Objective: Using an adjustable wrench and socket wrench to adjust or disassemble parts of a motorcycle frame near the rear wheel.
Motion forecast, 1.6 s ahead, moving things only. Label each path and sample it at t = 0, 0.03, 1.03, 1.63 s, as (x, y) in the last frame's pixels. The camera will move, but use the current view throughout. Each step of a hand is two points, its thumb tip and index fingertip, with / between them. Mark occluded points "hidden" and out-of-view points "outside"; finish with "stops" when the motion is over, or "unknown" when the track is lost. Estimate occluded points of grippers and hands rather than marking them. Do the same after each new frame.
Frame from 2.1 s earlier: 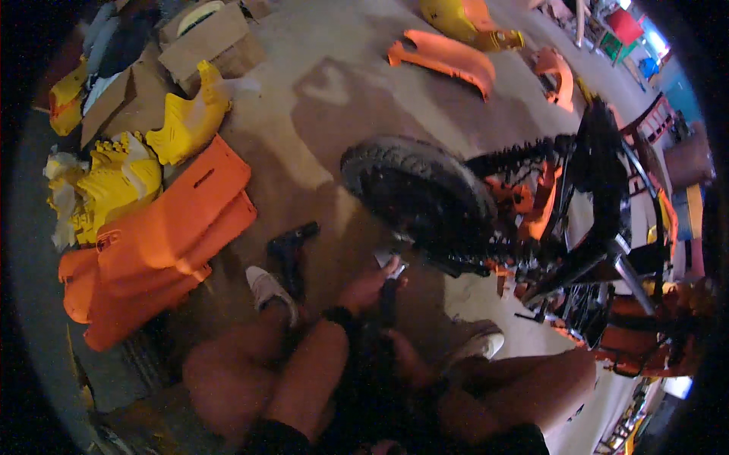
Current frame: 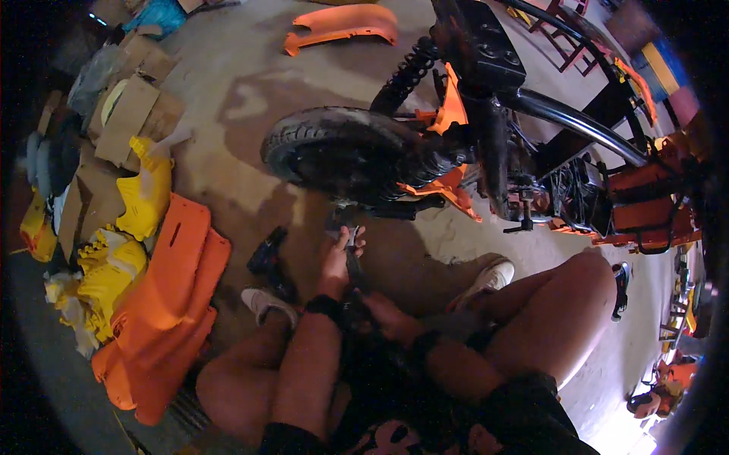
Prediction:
left hand: (344, 227)/(355, 230) (343, 227)/(354, 229) (343, 228)/(348, 224) (335, 228)/(339, 227)

